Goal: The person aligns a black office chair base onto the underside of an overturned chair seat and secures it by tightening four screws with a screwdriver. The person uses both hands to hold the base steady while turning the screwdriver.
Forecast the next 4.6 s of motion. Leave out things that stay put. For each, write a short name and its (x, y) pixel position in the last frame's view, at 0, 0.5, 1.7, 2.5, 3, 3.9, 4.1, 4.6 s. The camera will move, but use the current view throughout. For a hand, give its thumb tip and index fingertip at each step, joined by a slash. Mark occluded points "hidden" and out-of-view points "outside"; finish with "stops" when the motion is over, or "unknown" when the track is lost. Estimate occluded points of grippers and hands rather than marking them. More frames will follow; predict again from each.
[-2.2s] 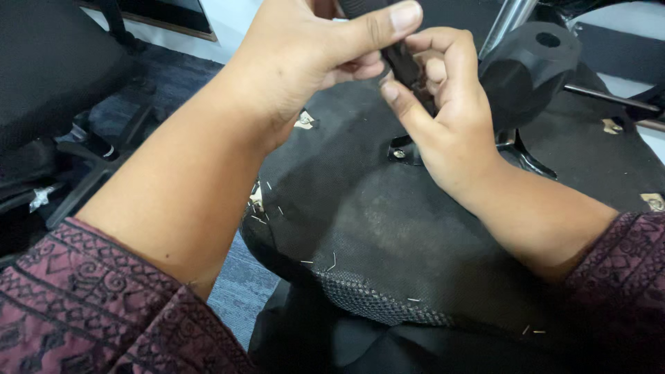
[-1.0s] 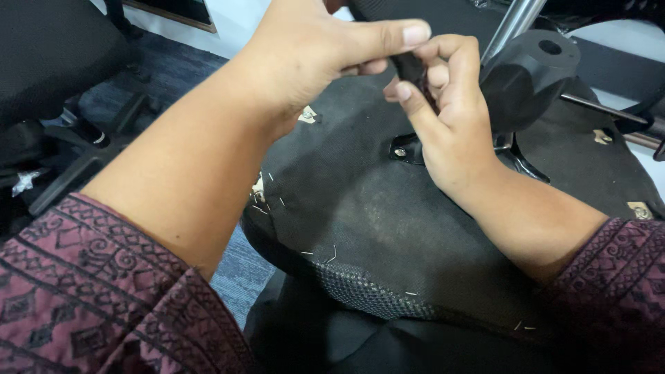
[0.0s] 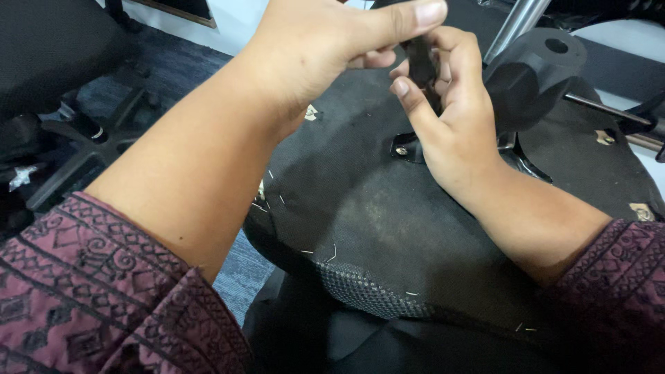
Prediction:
left hand: (416, 22)/(407, 30) (403, 17)/(410, 12) (407, 2)/(403, 20) outside/(396, 11) (403, 23)/(399, 32) (412, 24)/(402, 38) (412, 26)/(404, 39) (420, 19)/(404, 42)
right hand: (396, 78)/(417, 41) (402, 75)/(415, 38) (429, 66)/(415, 45) (394, 82)/(423, 32) (399, 77)/(414, 48) (409, 74)/(409, 51) (403, 74)/(429, 51) (400, 76)/(423, 47)

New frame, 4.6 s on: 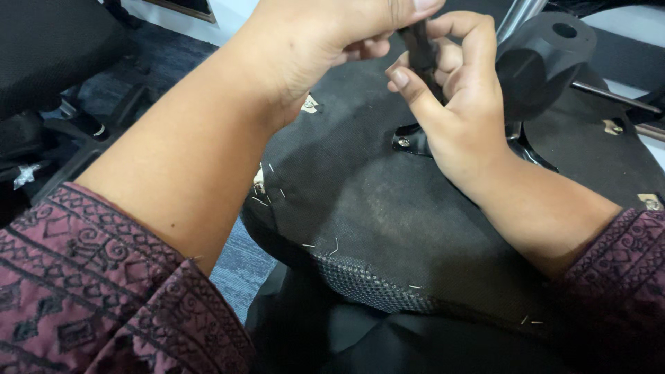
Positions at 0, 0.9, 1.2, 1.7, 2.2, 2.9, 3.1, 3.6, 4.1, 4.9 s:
black-handled screwdriver: (420, 50) (432, 35) (414, 49) (418, 57) (414, 51) (443, 46) (428, 50) (438, 49) (430, 38) (431, 56)
left hand: (424, 3)/(407, 29) outside (419, 6)/(414, 26) (430, 27)/(416, 34) (410, 19)/(407, 21) (433, 9)/(429, 27) (437, 17)/(416, 43) (439, 15)/(417, 41) outside (446, 22)/(417, 47)
right hand: (403, 66)/(428, 34) (420, 59)/(434, 14) (401, 70)/(427, 31) (401, 74)/(427, 35) (399, 71)/(420, 25) (424, 52)/(437, 22) (403, 63)/(428, 28) (402, 70)/(439, 23) (415, 66)/(424, 20) (405, 66)/(428, 36)

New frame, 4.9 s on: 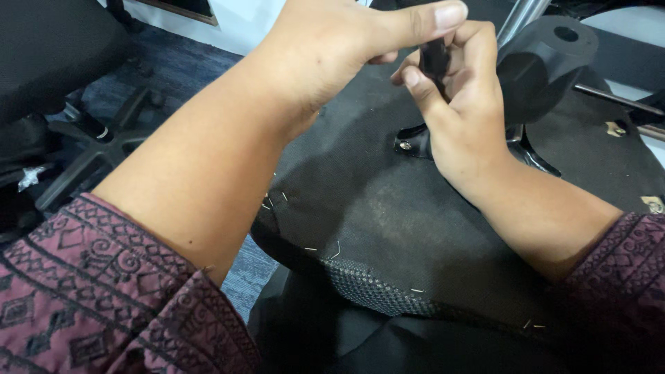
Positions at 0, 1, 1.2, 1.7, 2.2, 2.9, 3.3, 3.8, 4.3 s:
black-handled screwdriver: (433, 58) (416, 44) (426, 38) (434, 35) (440, 40) (417, 68) (397, 89) (397, 80) (382, 83)
left hand: (449, 25)/(420, 50) (399, 10)/(398, 13) outside outside outside (420, 47)/(417, 32) (379, 131)/(406, 75) (387, 81)/(382, 34) (351, 83)/(350, 57)
right hand: (407, 68)/(430, 38) (405, 63)/(435, 32) (426, 64)/(434, 32) (424, 63)/(424, 22) (423, 62)/(426, 8) (395, 80)/(427, 52) (389, 111)/(415, 76) (391, 113)/(420, 75) (385, 107)/(392, 71)

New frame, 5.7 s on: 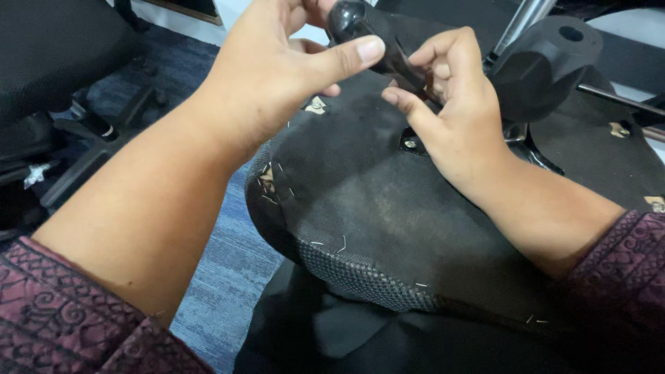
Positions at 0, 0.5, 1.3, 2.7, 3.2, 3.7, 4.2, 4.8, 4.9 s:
black-handled screwdriver: (401, 69) (379, 91) (380, 102) (382, 98) (378, 93) (376, 104) (373, 102) (374, 107) (379, 108)
left hand: (365, 56)/(351, 24) (357, 105)/(346, 59) (359, 131)/(361, 80) (354, 100)/(339, 76) (347, 111)/(336, 71) (355, 122)/(344, 81) (348, 129)/(344, 76) (353, 133)/(348, 92) (356, 127)/(344, 96)
right hand: (388, 89)/(419, 62) (383, 115)/(396, 85) (386, 121)/(400, 92) (390, 122)/(402, 87) (394, 117)/(401, 84) (395, 126)/(401, 91) (394, 125)/(400, 89) (391, 129)/(397, 93) (392, 133)/(401, 91)

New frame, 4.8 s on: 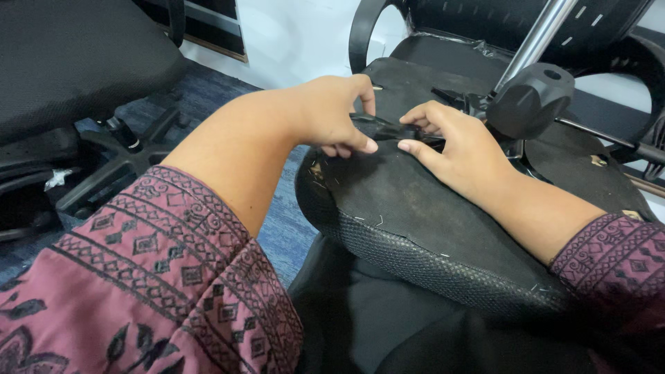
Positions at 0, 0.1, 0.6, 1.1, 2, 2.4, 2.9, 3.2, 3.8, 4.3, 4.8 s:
black-handled screwdriver: (389, 130) (392, 131) (397, 118) (402, 80) (404, 77) (399, 89) (388, 87) (387, 90) (382, 124) (396, 106) (410, 89)
left hand: (371, 149)/(367, 117) (373, 145)/(364, 120) (384, 136)/(365, 89) (374, 55)/(374, 22) (369, 47)/(375, 23) (362, 67)/(354, 52) (351, 48)/(334, 40) (352, 56)/(330, 65) (365, 72)/(349, 85) (387, 118)/(381, 85) (406, 84)/(405, 37)
right hand: (402, 149)/(408, 120) (402, 152)/(411, 118) (406, 139)/(417, 113) (422, 121)/(429, 85) (416, 122)/(426, 92) (411, 136)/(406, 117) (410, 136)/(402, 117) (410, 136)/(405, 118) (412, 142)/(414, 119) (420, 131)/(423, 106) (428, 124)/(425, 87)

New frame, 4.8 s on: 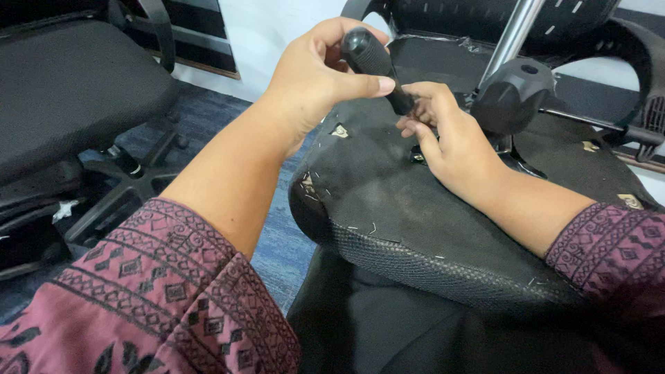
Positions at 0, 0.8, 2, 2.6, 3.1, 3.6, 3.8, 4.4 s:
black-handled screwdriver: (393, 93) (396, 93) (405, 101) (413, 109) (431, 124) (434, 118) (432, 125) (428, 59)
left hand: (387, 90)/(383, 44) (390, 90)/(386, 45) (390, 120)/(391, 78) (411, 128)/(403, 83) (417, 156)/(461, 124) (432, 148)/(435, 104) (433, 155)/(437, 111) (431, 74)/(431, 17)
right hand: (414, 126)/(408, 90) (417, 123)/(411, 92) (410, 124)/(424, 97) (408, 130)/(434, 102) (418, 143)/(421, 107) (425, 142)/(427, 91) (421, 147)/(423, 100) (425, 91)/(432, 44)

